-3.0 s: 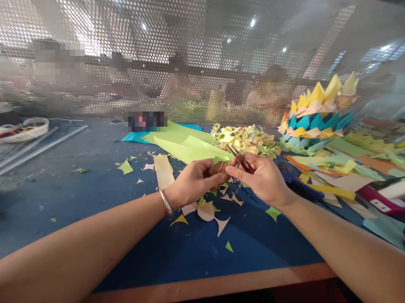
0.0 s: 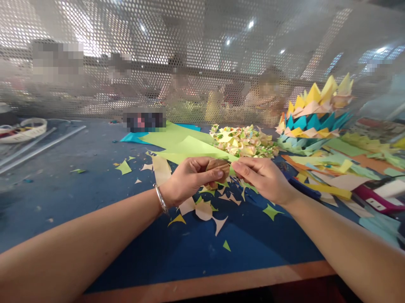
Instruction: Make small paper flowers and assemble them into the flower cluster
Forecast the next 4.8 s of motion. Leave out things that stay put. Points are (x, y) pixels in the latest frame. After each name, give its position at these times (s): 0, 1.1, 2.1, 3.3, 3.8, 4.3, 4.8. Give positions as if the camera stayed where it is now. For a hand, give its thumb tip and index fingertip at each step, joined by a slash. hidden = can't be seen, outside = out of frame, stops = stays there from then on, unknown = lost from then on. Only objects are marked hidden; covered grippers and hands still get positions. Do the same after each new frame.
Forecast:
round cardboard template: (218, 168) (217, 169) (215, 170) (214, 172) (215, 174) (217, 182) (219, 178)
left hand: (228, 174)/(213, 181) (227, 177)/(222, 183) (225, 178)/(219, 185) (224, 180)/(222, 183) (225, 184)/(227, 185) (226, 192)/(208, 191) (228, 177)/(226, 182)
right hand: (232, 164)/(250, 180) (231, 166)/(251, 181) (229, 167)/(248, 180) (228, 166)/(244, 183) (232, 162)/(243, 179) (220, 179)/(227, 178) (225, 174)/(231, 177)

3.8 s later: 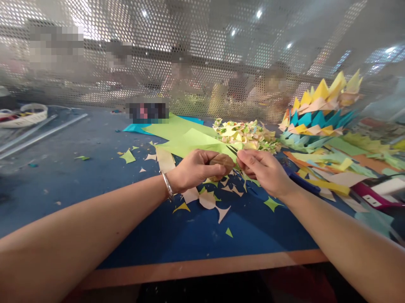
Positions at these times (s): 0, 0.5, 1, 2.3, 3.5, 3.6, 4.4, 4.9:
round cardboard template: (221, 164) (222, 172) (224, 168) (225, 162) (224, 161) (224, 160) (228, 174) (224, 196)
left hand: (231, 173)/(233, 175) (231, 182)/(213, 180) (234, 167)/(231, 173) (235, 168)/(234, 169) (235, 165)/(234, 165) (236, 165)/(235, 165) (237, 176)/(235, 168) (232, 207)/(228, 190)
right hand: (239, 153)/(247, 171) (226, 170)/(232, 169) (231, 165)/(236, 168) (238, 159)/(254, 175) (239, 159)/(254, 175) (239, 159)/(254, 175) (244, 153)/(255, 169) (236, 160)/(256, 171)

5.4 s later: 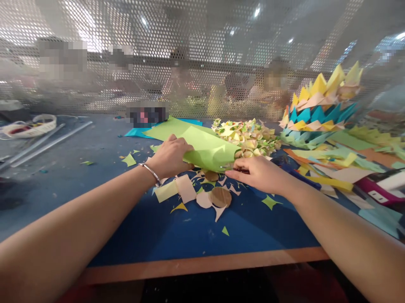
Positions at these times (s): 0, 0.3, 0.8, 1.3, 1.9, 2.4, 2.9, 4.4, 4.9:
red-handled scissors: (237, 169) (236, 170) (235, 171) (234, 173) (235, 176) (237, 177) (238, 178) (243, 189) (243, 189)
light green paper sheet: (209, 150) (201, 133) (190, 117) (170, 129) (178, 135) (173, 135) stops
pale pink paper piece: hidden (214, 165) (214, 165) (214, 165) (214, 165) (214, 165) hidden (203, 157) (203, 155)
left hand: (192, 164)/(193, 154) (177, 131)/(183, 127) (176, 106)/(183, 96) (169, 136)/(176, 137) (160, 148)/(168, 147) (205, 157)/(203, 153) unknown
right hand: (225, 173)/(244, 179) (224, 173)/(245, 180) (224, 174)/(242, 181) (225, 177)/(243, 182) (229, 180)/(246, 183) (231, 181)/(242, 181) (231, 181)/(243, 181) (242, 173)/(248, 177) (248, 180)/(249, 182)

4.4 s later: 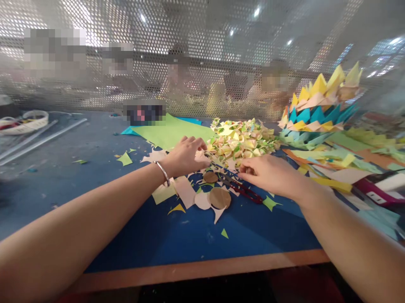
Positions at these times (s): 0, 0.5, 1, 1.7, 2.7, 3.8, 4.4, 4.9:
thin blue paintbrush: (228, 169) (226, 169) (234, 154) (239, 135) (217, 156) (224, 158) (226, 155) (236, 148)
pale pink paper piece: (202, 157) (203, 155) (196, 141) hidden hidden hidden hidden hidden
left hand: (207, 162)/(204, 151) (199, 162)/(201, 148) (191, 143)/(193, 143) (200, 147)/(207, 136) (205, 142)/(205, 148) (215, 152)/(214, 158) stops
right hand: (242, 173)/(247, 178) (248, 181)/(249, 182) (247, 168)/(251, 170) (246, 149)/(247, 144) (229, 162)/(228, 161) (230, 163)/(236, 170) (235, 154)/(241, 162) (260, 136)/(260, 145)

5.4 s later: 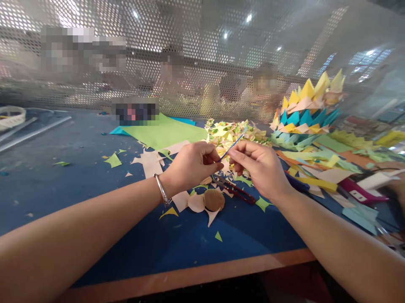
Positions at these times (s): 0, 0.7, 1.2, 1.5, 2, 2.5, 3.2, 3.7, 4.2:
thin blue paintbrush: (232, 147) (231, 145) (233, 148) (230, 154) (221, 173) (221, 172) (223, 168) (222, 166) (222, 170)
left hand: (220, 165)/(216, 167) (226, 167)/(216, 171) (227, 170)/(217, 175) (224, 170)/(215, 174) (233, 163)/(226, 174) (233, 162)/(227, 175) (234, 165)/(225, 175) (232, 166)/(221, 175) (235, 163)/(225, 174)
right hand: (229, 152)/(231, 160) (227, 155)/(228, 160) (235, 149)/(236, 156) (234, 147)/(237, 157) (231, 149)/(238, 162) (234, 148)/(235, 157) (239, 146)/(241, 156) (234, 149)/(236, 157) (234, 149)/(238, 159)

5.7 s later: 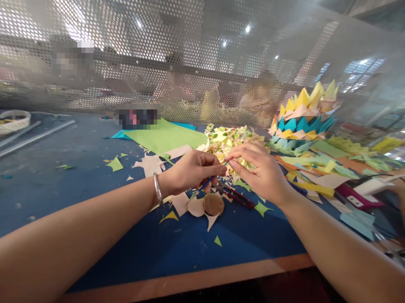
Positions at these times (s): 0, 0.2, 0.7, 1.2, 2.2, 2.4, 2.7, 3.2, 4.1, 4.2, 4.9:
thin blue paintbrush: (213, 175) (214, 174) (217, 166) (220, 172) (220, 178) (221, 179) (221, 182) (225, 181) (217, 167) (216, 169) hidden
left hand: (230, 171)/(219, 180) (226, 170)/(217, 180) (227, 167)/(223, 177) (232, 170)/(223, 180) (234, 172)/(221, 183) (237, 174)/(222, 183) (237, 175)/(224, 184) (235, 168)/(236, 181) (199, 139)/(195, 147) (208, 153)/(202, 158) (213, 192)/(217, 182)
right hand: (232, 162)/(226, 163) (231, 164)/(226, 165) (247, 149)/(241, 151) (229, 162)/(230, 169) (228, 159)/(231, 166) (229, 159)/(231, 166) (229, 161)/(233, 168) (238, 156)/(240, 165) (224, 174)/(233, 181) (225, 177)/(236, 183) (226, 174)/(233, 178)

